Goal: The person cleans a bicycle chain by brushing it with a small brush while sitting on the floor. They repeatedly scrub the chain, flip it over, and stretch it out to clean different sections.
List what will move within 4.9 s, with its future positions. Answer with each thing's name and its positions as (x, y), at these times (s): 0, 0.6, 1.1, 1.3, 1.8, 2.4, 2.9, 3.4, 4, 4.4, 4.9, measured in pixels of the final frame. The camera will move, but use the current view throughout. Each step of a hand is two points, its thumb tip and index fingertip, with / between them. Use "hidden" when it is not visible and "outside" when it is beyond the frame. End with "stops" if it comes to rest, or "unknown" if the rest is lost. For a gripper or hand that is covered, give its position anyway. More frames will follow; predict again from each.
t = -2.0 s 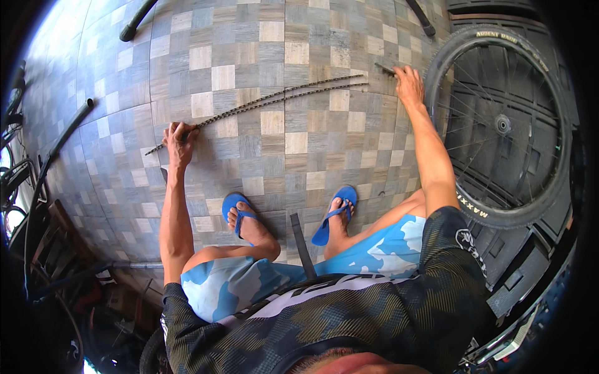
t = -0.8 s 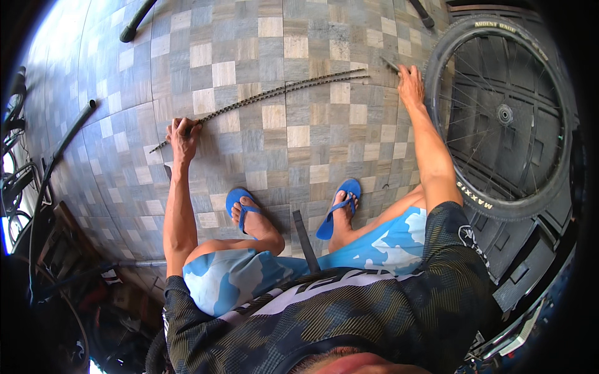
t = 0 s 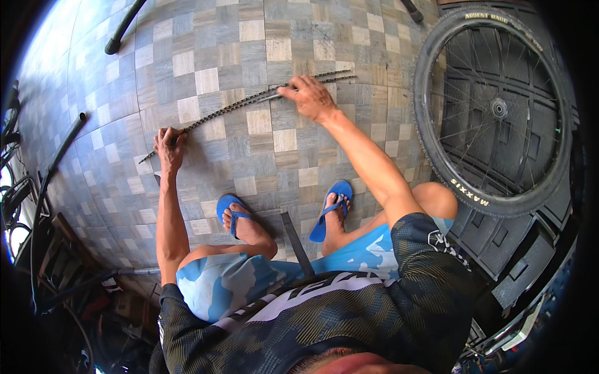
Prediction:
small wire brush: (275, 94) (321, 82) (318, 87) (389, 77) (398, 75) (278, 89) (233, 104) (306, 65) (333, 65) (276, 94) (235, 102)
right hand: (287, 96)/(294, 88) (326, 80)/(330, 76) (332, 86)/(331, 81) (394, 84)/(389, 75) (402, 86)/(397, 77) (283, 88)/(293, 89) (239, 101)/(252, 102) (310, 70)/(303, 68) (347, 72)/(334, 64) (284, 97)/(276, 93) (245, 99)/(243, 94)

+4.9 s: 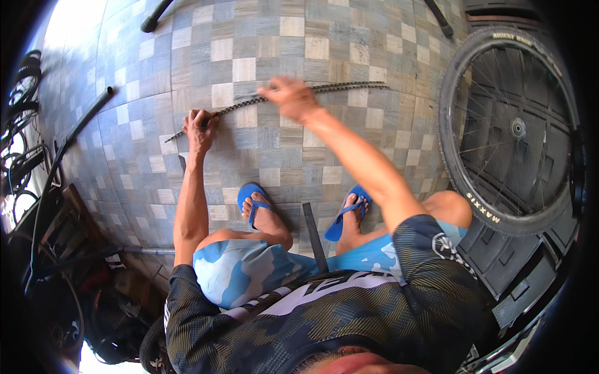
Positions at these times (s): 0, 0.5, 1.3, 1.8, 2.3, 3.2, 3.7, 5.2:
bicycle chain: (264, 97) (271, 99) (272, 97) (267, 96) (235, 59) (273, 99) stops
small wire brush: (263, 96) (372, 66) (403, 91) (305, 158) (312, 153) stops
left hand: (215, 121)/(211, 118) (213, 123)/(208, 121) (211, 126)/(208, 115) (176, 147)/(176, 142) (230, 106)/(206, 38) (191, 134)/(188, 132) (183, 140)/(179, 138) (199, 136)/(198, 128)
right hand: (274, 94)/(273, 89) (384, 73)/(378, 67) (416, 102)/(406, 90) (300, 143)/(291, 129) (163, 84)/(163, 58) (364, 78)/(364, 74) (379, 77)/(379, 73) (378, 80)/(375, 74)

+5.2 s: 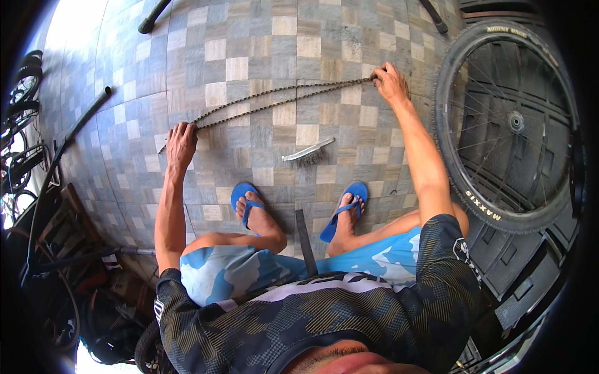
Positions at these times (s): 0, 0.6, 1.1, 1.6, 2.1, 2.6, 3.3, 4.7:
bicycle chain: (271, 97) (262, 100) (262, 100) (261, 102) (267, 105) (262, 107) (269, 105) (264, 104)
small wire brush: (308, 152) (307, 154) (302, 152) (257, 101) (371, 87) (316, 93) (401, 70) (304, 91)
left hand: (195, 132)/(194, 125) (292, 164)/(295, 151) (285, 150)/(291, 142) (245, 116)/(237, 99) (243, 116)/(241, 112) (239, 116)/(238, 111) (244, 115)/(242, 110) (237, 115)/(237, 109)
right hand: (376, 79)/(373, 73) (311, 144)/(308, 135) (299, 153)/(301, 144) (268, 104)/(264, 100) (370, 79)/(367, 78) (320, 91)/(321, 91) (396, 76)/(391, 66) (319, 88)/(324, 87)

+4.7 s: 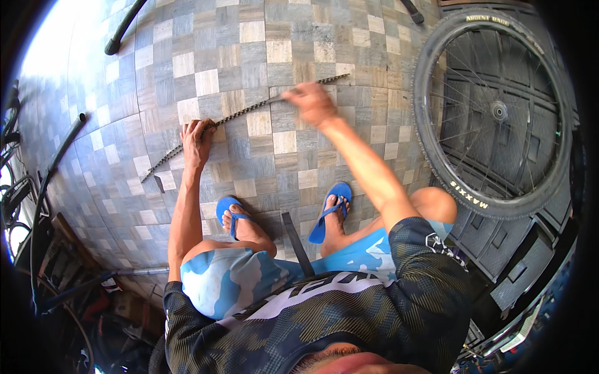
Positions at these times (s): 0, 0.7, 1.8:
small wire brush: (281, 97) (329, 74) (331, 73)
right hand: (295, 93)/(301, 91) (333, 75)/(328, 75) (338, 78)/(329, 72)

